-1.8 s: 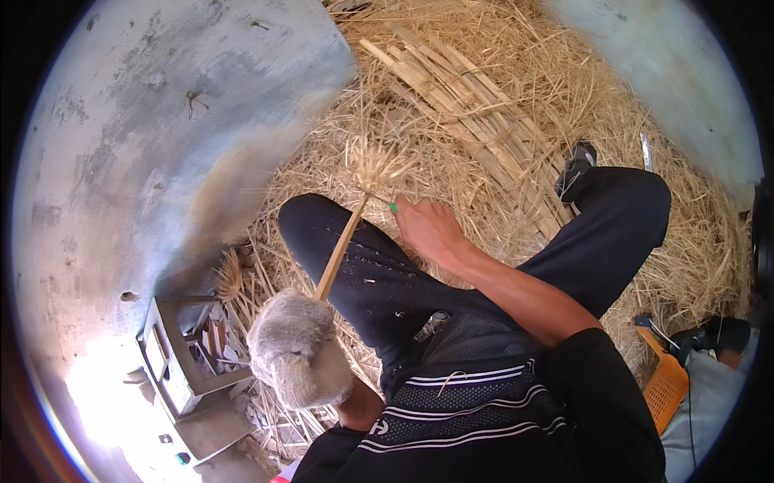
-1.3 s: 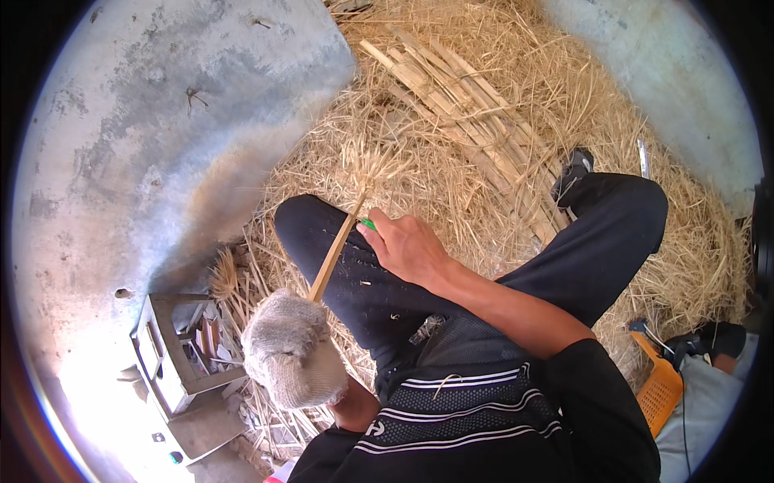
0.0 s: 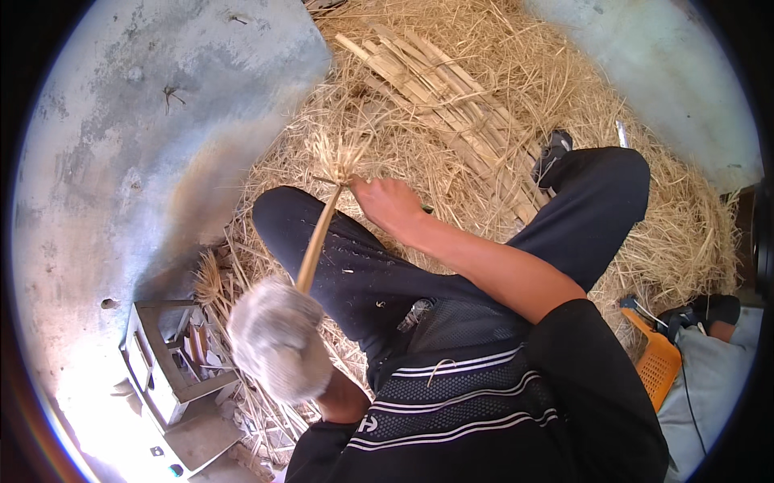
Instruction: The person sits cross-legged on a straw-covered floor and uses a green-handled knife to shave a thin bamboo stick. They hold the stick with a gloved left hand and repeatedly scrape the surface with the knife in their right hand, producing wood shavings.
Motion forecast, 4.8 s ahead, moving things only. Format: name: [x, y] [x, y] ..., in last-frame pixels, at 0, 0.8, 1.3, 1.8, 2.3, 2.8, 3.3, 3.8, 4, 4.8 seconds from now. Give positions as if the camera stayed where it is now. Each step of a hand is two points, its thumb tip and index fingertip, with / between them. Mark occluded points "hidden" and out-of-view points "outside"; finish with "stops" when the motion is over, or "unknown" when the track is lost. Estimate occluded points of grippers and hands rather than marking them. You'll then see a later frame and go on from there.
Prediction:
thin bamboo stick: [323, 227] [319, 223] [359, 232] [344, 228] [352, 229] [352, 230] [329, 228] [333, 230] [330, 237] [313, 244]
green-handled knife: [351, 185] [363, 228] [380, 169] [376, 295] [381, 253] [374, 275] [357, 243] [349, 242] [364, 228] [325, 260]
left hand: [265, 320]/[268, 298] [310, 346]/[297, 306] [372, 378]/[371, 349] [343, 323]/[316, 328] [354, 315]/[310, 323] [362, 316]/[308, 322] [320, 311]/[296, 325] [339, 320]/[297, 323] [323, 321]/[285, 326] [299, 323]/[263, 326]
right hand: [366, 190]/[361, 181] [357, 245]/[365, 236] [378, 185]/[373, 169] [378, 310]/[369, 284] [389, 287]/[391, 267] [378, 280]/[387, 270] [367, 268]/[379, 259] [355, 249]/[367, 242] [371, 241]/[381, 233] [343, 256]/[354, 247]

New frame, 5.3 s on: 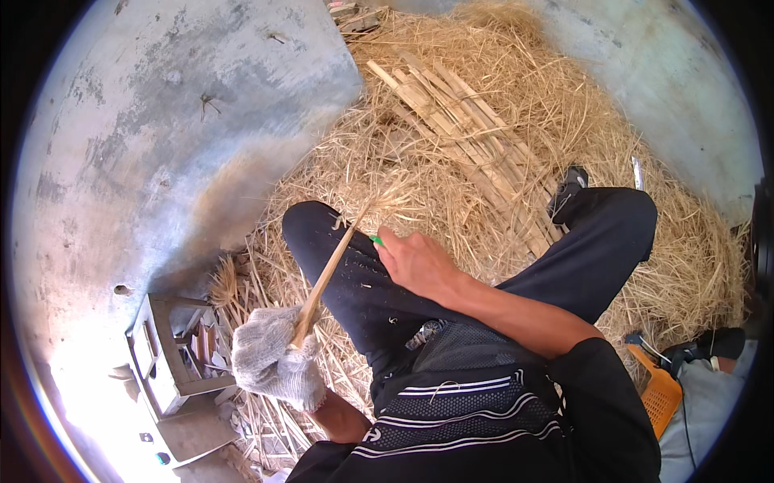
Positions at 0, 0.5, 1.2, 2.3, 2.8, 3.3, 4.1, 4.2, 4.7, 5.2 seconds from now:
thin bamboo stick: [335, 258] [336, 256] [334, 263] [344, 275] [339, 272] [333, 267] [339, 266] [336, 266] [333, 266] [341, 264]
green-handled knife: [376, 239] [357, 244] [353, 300] [361, 297] [380, 255] [356, 273] [380, 246] [378, 241] [364, 251] [392, 223]
left hand: [315, 331]/[279, 330] [312, 336]/[278, 335] [325, 334]/[310, 333] [346, 339]/[302, 326] [338, 338]/[297, 327] [337, 326]/[293, 322] [332, 326]/[292, 323] stops
right hand: [373, 252]/[383, 248] [376, 249]/[379, 243] [360, 305]/[376, 296] [364, 305]/[381, 297] [373, 272]/[388, 267] [365, 276]/[379, 270] [373, 262]/[389, 259] [376, 254]/[391, 251] [364, 262]/[376, 256] [396, 231]/[403, 229]

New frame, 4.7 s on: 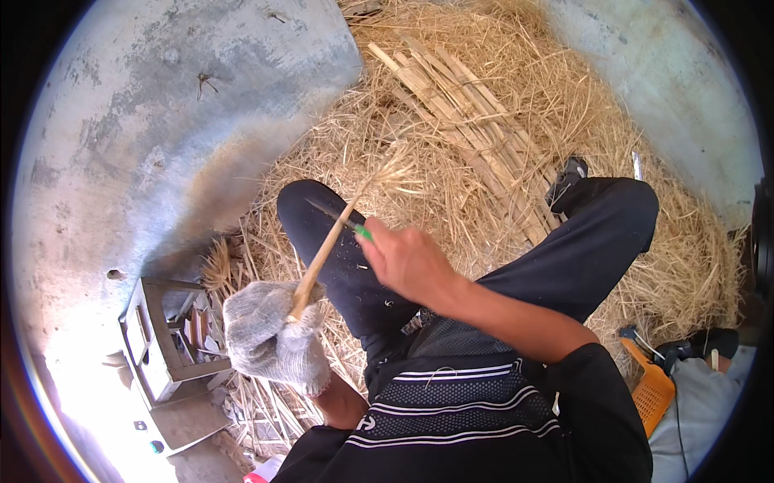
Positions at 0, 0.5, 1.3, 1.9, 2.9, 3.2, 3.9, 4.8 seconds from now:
thin bamboo stick: [330, 242] [339, 240] [358, 245] [343, 235] [309, 235] [318, 242] [325, 236] [315, 244]
green-handled knife: [362, 231] [390, 204] [417, 217] [359, 250] [350, 215] [366, 220] [387, 211] [371, 209]
left hand: [322, 306]/[279, 301] [327, 310]/[283, 304] [343, 313]/[306, 311] [340, 315]/[291, 304] [278, 303]/[253, 303] [304, 308]/[267, 302] [302, 313]/[267, 310] [288, 314]/[255, 309]
right hand: [361, 242]/[374, 236] [394, 212]/[401, 211] [401, 218]/[410, 215] [364, 254]/[379, 247] [367, 223]/[377, 219] [367, 232]/[377, 228] [380, 226]/[389, 223] [367, 220]/[378, 217]

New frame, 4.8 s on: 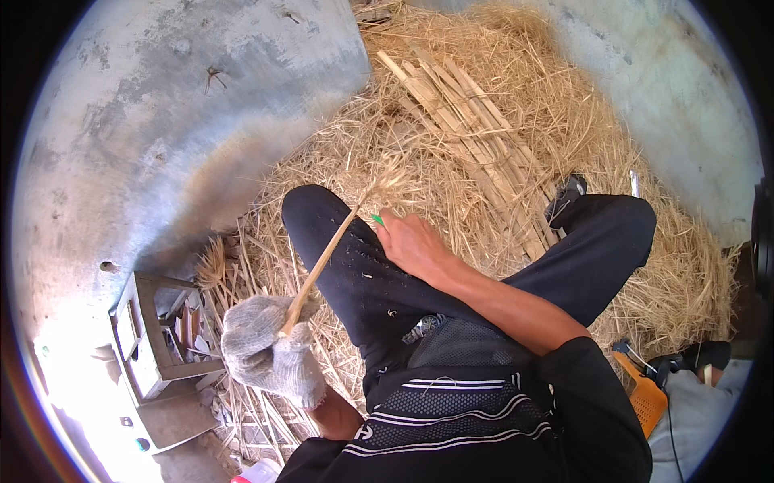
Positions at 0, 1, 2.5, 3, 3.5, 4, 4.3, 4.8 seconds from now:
thin bamboo stick: [328, 252] [337, 259] [341, 251] [338, 256] [346, 250] [343, 265] [348, 258] [317, 252]
green-handled knife: [376, 219] [382, 216] [365, 230] [384, 207] [351, 263] [354, 268] [399, 237] [325, 284]
left hand: [299, 323]/[263, 317] [308, 319]/[282, 323] [311, 334]/[272, 326] [314, 320]/[280, 319] [304, 318]/[282, 311] [333, 329]/[302, 321] [335, 334]/[296, 320] [270, 317]/[259, 312]
right hand: [372, 230]/[382, 228] [379, 226]/[387, 218] [369, 236]/[377, 234] [386, 216]/[393, 214] [351, 279]/[364, 269] [359, 277]/[370, 266] [389, 250]/[398, 245] [339, 281]/[354, 275]

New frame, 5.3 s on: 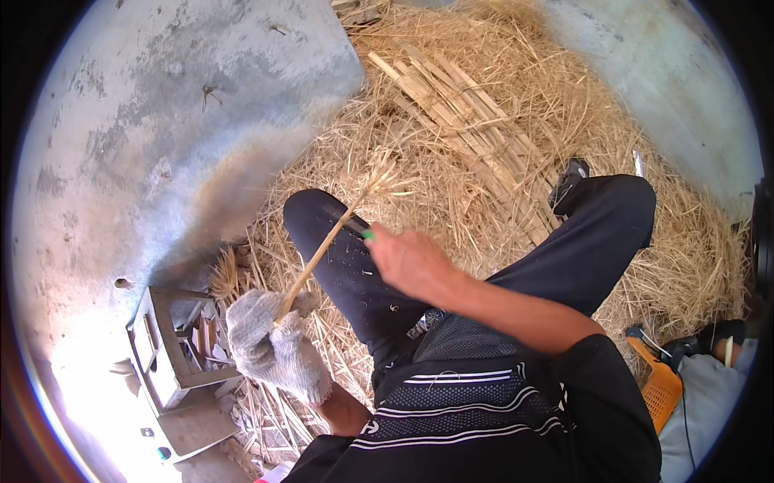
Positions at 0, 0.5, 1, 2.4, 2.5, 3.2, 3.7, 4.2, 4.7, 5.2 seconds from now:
green-handled knife: [366, 234] [374, 218] [343, 248] [340, 271] [361, 249] [366, 239] [345, 271] [359, 255] [354, 259] [393, 225]
left hand: [293, 314]/[274, 308] [292, 320]/[272, 309] [287, 321]/[266, 306] [290, 313]/[270, 310] [296, 316]/[271, 311] [294, 311]/[270, 308] [304, 308]/[280, 303] [297, 305]/[274, 305] [316, 305]/[287, 301] [306, 303]/[281, 300]
right hand: [372, 247]/[382, 244] [372, 229]/[383, 225] [356, 242]/[364, 238] [350, 279]/[366, 271] [358, 266]/[374, 262] [363, 253]/[380, 253] [352, 274]/[369, 269] [358, 268]/[372, 261] [360, 268]/[374, 262] [384, 233]/[397, 227]

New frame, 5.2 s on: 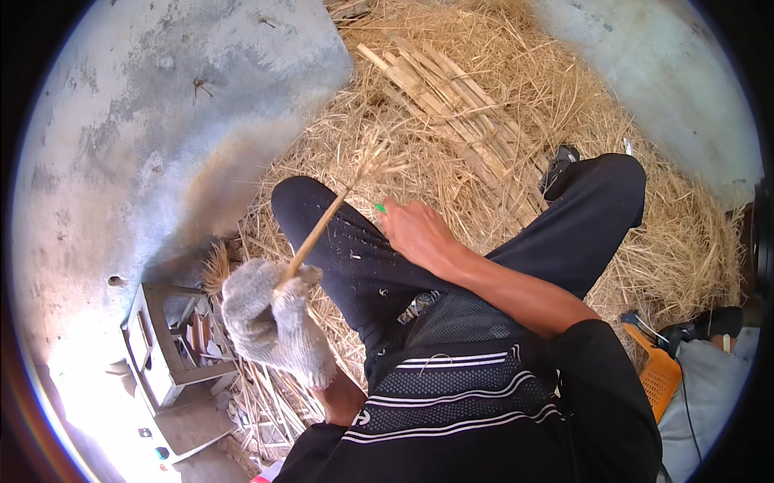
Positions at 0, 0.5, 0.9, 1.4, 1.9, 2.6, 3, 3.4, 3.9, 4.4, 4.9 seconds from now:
thin bamboo stick: [321, 227] [319, 225] [316, 224] [323, 223] [319, 213] [322, 210] [306, 209] [311, 201] [317, 208] [325, 202] [321, 216]
green-handled knife: [380, 208] [338, 221] [341, 222] [378, 191] [348, 219] [371, 202] [341, 208] [364, 209] [347, 223] [359, 221] [355, 210]
left hand: [290, 279]/[266, 278] [291, 280]/[266, 282] [283, 281]/[262, 281] [289, 286]/[264, 277] [271, 311]/[267, 288] [262, 303]/[269, 286] [254, 298]/[265, 273] [255, 286]/[265, 264] [245, 278]/[270, 259] [242, 270]/[274, 254] [236, 286]/[271, 267]
right hand: [371, 216]/[384, 210] [346, 229]/[356, 220] [349, 230]/[358, 220] [375, 196]/[386, 195] [359, 231]/[361, 219] [369, 215]/[377, 214] [350, 234]/[335, 194] [369, 229]/[363, 204] [360, 243]/[353, 216] [368, 234]/[373, 222] [366, 220]/[372, 212]

